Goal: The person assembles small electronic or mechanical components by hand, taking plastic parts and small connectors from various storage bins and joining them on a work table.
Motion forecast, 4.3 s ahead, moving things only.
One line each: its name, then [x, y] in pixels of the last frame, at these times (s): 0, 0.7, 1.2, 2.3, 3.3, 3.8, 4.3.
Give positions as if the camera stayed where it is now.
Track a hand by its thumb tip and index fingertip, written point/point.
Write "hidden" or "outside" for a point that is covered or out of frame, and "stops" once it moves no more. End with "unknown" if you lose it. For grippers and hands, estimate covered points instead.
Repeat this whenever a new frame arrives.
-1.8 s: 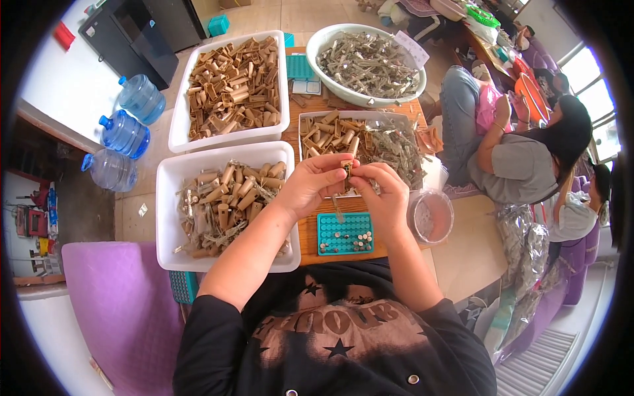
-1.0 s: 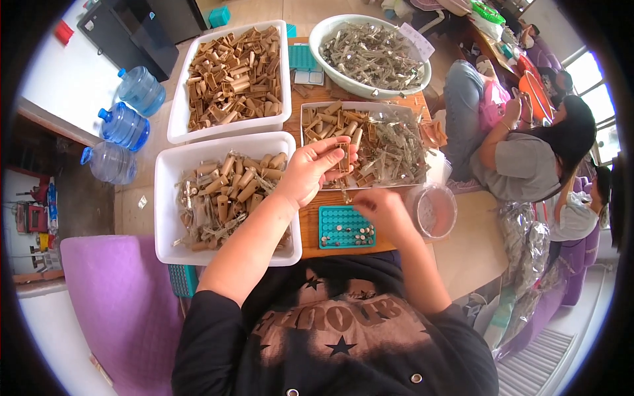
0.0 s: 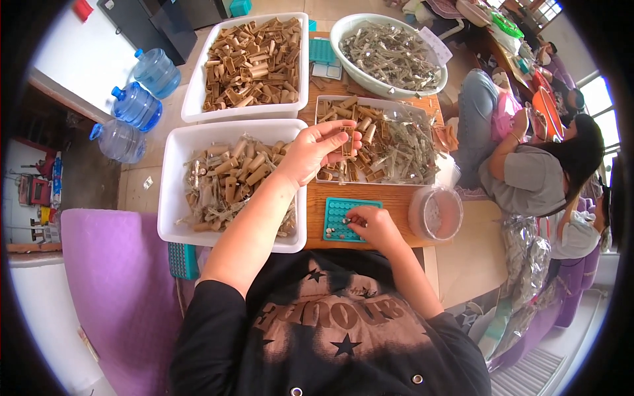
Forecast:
tan cork-shaped casing with wire: [347, 143] [348, 144] [349, 149] [361, 163] [354, 163] [358, 164] [362, 157]
silver button battery: hidden hidden [351, 202] [361, 149] [358, 154] [360, 158] hidden
left hand: [346, 133]/[355, 124] [346, 136]/[355, 127] [349, 140]/[357, 132] [356, 150]/[368, 148] [354, 151]/[365, 153] [361, 164]/[369, 156] [362, 158]/[370, 146]
right hand: [350, 222]/[351, 218] [345, 220]/[349, 217] [351, 208]/[352, 202] [366, 158]/[368, 147] [373, 182]/[376, 176] [369, 163]/[371, 156] [367, 149]/[374, 137]

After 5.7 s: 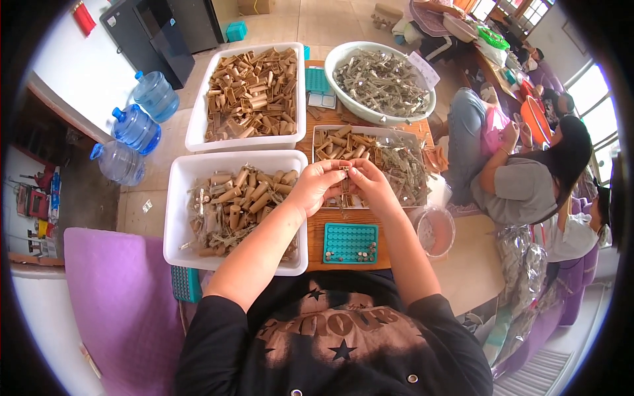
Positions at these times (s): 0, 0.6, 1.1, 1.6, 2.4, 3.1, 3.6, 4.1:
tan cork-shaped casing with wire: [345, 182] [340, 172] [346, 171] [344, 168] [352, 171] [353, 175] [358, 191] [348, 186]
tan half-round casing cover: hidden hidden [362, 166] [346, 164] [353, 169] [355, 174] [359, 190] hidden
left hand: [341, 170]/[348, 165] [334, 161]/[341, 157] [340, 164]/[343, 155] [341, 165]/[344, 150] [356, 181]/[360, 163] [353, 180]/[359, 164] [360, 199]/[371, 179] [361, 194]/[358, 188]
right hand: [351, 168]/[348, 166] [367, 200]/[369, 191] [363, 176]/[363, 164] [347, 179]/[351, 167] [365, 185]/[370, 168] [367, 181]/[364, 162] [362, 192]/[370, 166] [419, 210]/[418, 200]

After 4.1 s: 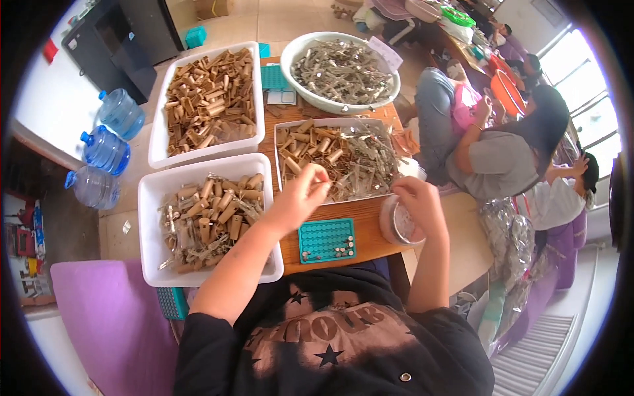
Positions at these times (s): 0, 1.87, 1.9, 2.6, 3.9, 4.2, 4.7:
tan cork-shaped casing: hidden hidden hidden hidden [301, 161] [284, 160] [298, 168]
left hand: [330, 190]/[327, 184] [330, 195]/[341, 184] [330, 195]/[341, 183] [274, 192]/[270, 173] [296, 154]/[302, 148] [274, 147]/[285, 142] [309, 167]/[308, 166]
right hand: [395, 199]/[392, 189] [340, 188]/[342, 180] [341, 188]/[343, 180] [360, 172]/[356, 166] [306, 168]/[310, 161] [330, 171]/[330, 162] [325, 181]/[325, 173]

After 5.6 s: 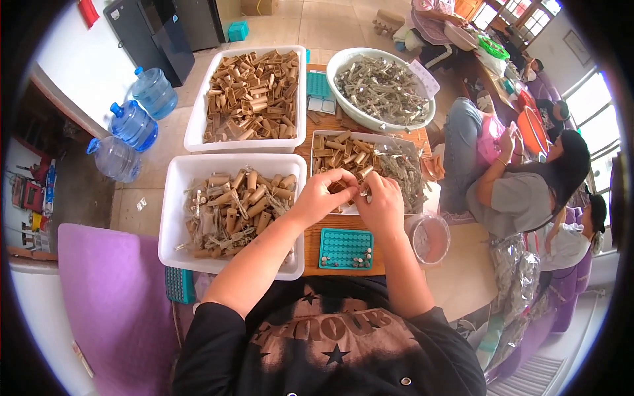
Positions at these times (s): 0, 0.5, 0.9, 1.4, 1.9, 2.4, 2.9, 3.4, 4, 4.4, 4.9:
tan cork-shaped casing: [339, 185] [334, 179] [336, 182] [352, 178] [350, 179] [353, 180] [345, 187] [352, 188] [338, 172] [337, 171] [350, 185]
bundled LED wire string: [366, 194] [376, 196] [367, 210] [362, 206] [346, 203] [348, 208] [347, 219] [351, 218] [343, 200] [342, 200] [347, 214]
left hand: [357, 193]/[357, 185] [349, 188]/[351, 180] [353, 192]/[354, 183] [348, 175]/[356, 162] [349, 184]/[354, 165] [350, 180]/[359, 164] [344, 185]/[351, 175] [346, 174]/[355, 165] [331, 162]/[339, 153] [331, 163]/[339, 154] [346, 176]/[353, 168]
right hand: [362, 194]/[369, 186] [370, 192]/[371, 185] [359, 196]/[362, 182] [365, 186]/[368, 182] [357, 185]/[358, 184] [353, 191]/[358, 172] [349, 198]/[356, 178] [359, 203]/[361, 187] [361, 262]/[358, 255] [358, 263]/[356, 258] [370, 194]/[372, 188]

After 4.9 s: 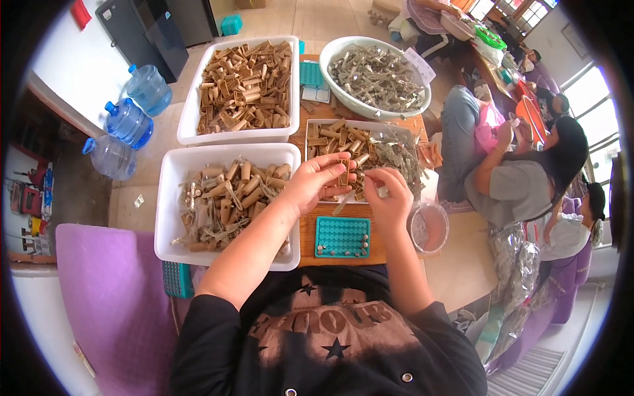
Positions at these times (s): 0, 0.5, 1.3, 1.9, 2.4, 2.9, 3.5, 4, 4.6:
tan cork-shaped casing: [344, 173] [347, 180] [325, 171] [332, 175] [344, 175] [343, 167] [331, 155] [325, 153] [318, 148]
bundled LED wire string: [342, 203] [340, 207] hidden hidden hidden hidden [328, 181] [327, 182] [325, 177]
silver button battery: [365, 173] [350, 168] [328, 161] [335, 165] hidden hidden hidden hidden hidden
left hand: [340, 164]/[347, 156] [347, 173]/[355, 165] [325, 159]/[336, 155] [335, 162]/[346, 162] [345, 168]/[357, 161] [344, 168]/[353, 151] [325, 154]/[336, 140] [316, 146]/[326, 132] [309, 143]/[319, 128]
right hand: [365, 182]/[367, 176] [354, 176]/[355, 167] [350, 258]/[351, 251] [360, 182]/[364, 176] [352, 173]/[357, 166] [352, 161]/[351, 150] [337, 146]/[329, 137] [327, 142]/[319, 134] [322, 134]/[314, 132]

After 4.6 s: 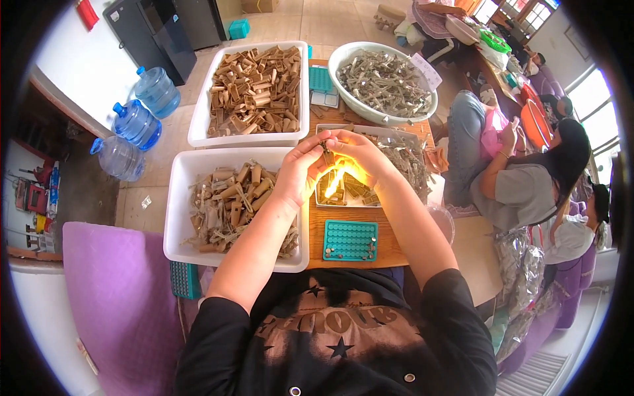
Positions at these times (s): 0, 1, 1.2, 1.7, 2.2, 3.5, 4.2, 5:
tan cork-shaped casing: [328, 152] [322, 148] [324, 148] [329, 149] [328, 150] [346, 163] [362, 189] [350, 188]
bundled LED wire string: [335, 180] [333, 176] [334, 179] [335, 185] [337, 180] [367, 187] [390, 185] [335, 206]
tan half-round casing cover: hidden [345, 138] [330, 146] [331, 148] [329, 147] [347, 161] [362, 188] [351, 187]
left hand: [319, 147]/[329, 133] [313, 144]/[319, 131] [315, 146]/[320, 131] [320, 147]/[325, 133] [330, 151]/[332, 136] [345, 166]/[348, 149] [365, 200]/[368, 182] [352, 179]/[364, 178]
right hand: [332, 138]/[324, 136] [356, 149]/[349, 138] [336, 155]/[338, 144] [334, 160]/[341, 152] [332, 165]/[336, 152] [366, 179]/[364, 158] [372, 193]/[369, 181] [431, 227]/[429, 220]

